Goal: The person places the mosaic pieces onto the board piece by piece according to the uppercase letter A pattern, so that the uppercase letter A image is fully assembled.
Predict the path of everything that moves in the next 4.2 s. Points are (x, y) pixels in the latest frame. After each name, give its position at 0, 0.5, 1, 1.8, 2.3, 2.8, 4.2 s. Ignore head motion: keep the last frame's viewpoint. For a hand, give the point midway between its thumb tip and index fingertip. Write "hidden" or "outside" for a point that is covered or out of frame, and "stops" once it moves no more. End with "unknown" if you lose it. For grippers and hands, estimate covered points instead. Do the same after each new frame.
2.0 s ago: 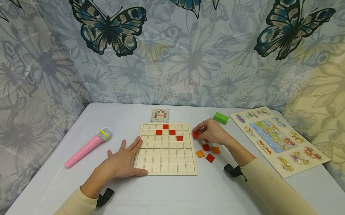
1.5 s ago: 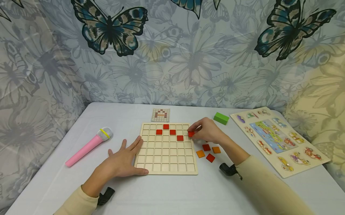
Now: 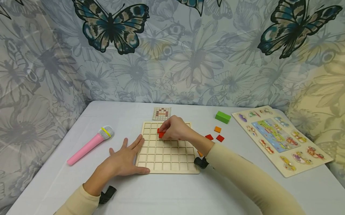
red square mosaic tile: (161, 135) (156, 135) (153, 136) stops
right hand: (166, 137) (161, 137) (158, 138) (157, 139) (156, 139) (159, 137) (205, 133)

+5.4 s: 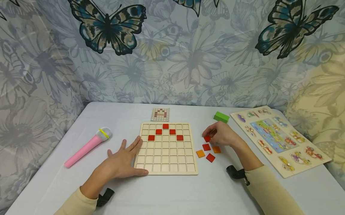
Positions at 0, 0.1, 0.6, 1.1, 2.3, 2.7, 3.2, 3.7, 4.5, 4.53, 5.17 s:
red square mosaic tile: (207, 139) (207, 138) (206, 137) (203, 137) (184, 140) (181, 142) stops
right hand: (213, 140) (213, 140) (210, 139) (206, 139) (189, 143) (185, 144) (185, 145) (185, 146) (184, 146) (185, 146) (195, 141)

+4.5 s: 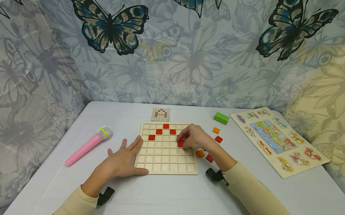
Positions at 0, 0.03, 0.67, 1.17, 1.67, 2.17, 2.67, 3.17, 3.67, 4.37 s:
red square mosaic tile: (207, 148) (207, 148) (207, 148) (207, 148) (207, 148) (207, 147) (206, 146) (205, 144) (198, 141) (186, 142)
right hand: (185, 146) (185, 146) (196, 141) (206, 143) (213, 147) (213, 149) (212, 148) (209, 145) (202, 142) (190, 144)

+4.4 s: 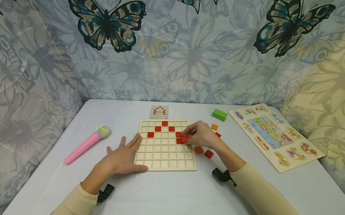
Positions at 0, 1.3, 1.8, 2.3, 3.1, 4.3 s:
red square mosaic tile: (185, 139) (161, 138) (154, 140) (151, 140) stops
right hand: (189, 141) (166, 141) (160, 141) (156, 142) (155, 143) (160, 139)

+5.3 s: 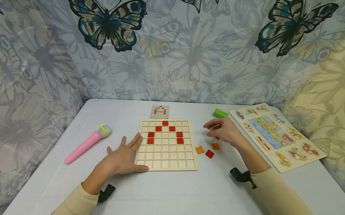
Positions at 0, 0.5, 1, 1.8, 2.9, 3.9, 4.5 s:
red square mosaic tile: (217, 136) (217, 136) (217, 135) (218, 135) (207, 134) (188, 141) (181, 145)
right hand: (210, 131) (219, 133) (222, 135) (223, 136) (212, 136) (193, 143) (188, 147)

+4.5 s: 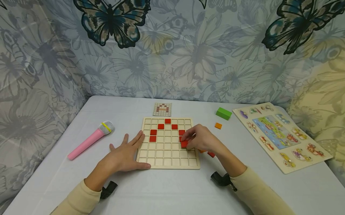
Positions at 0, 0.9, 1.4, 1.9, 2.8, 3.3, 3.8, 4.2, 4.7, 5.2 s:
right hand: (190, 146) (190, 147) (189, 148) (189, 148) (200, 147) (215, 152) (218, 155) (217, 156) (218, 155) (215, 151)

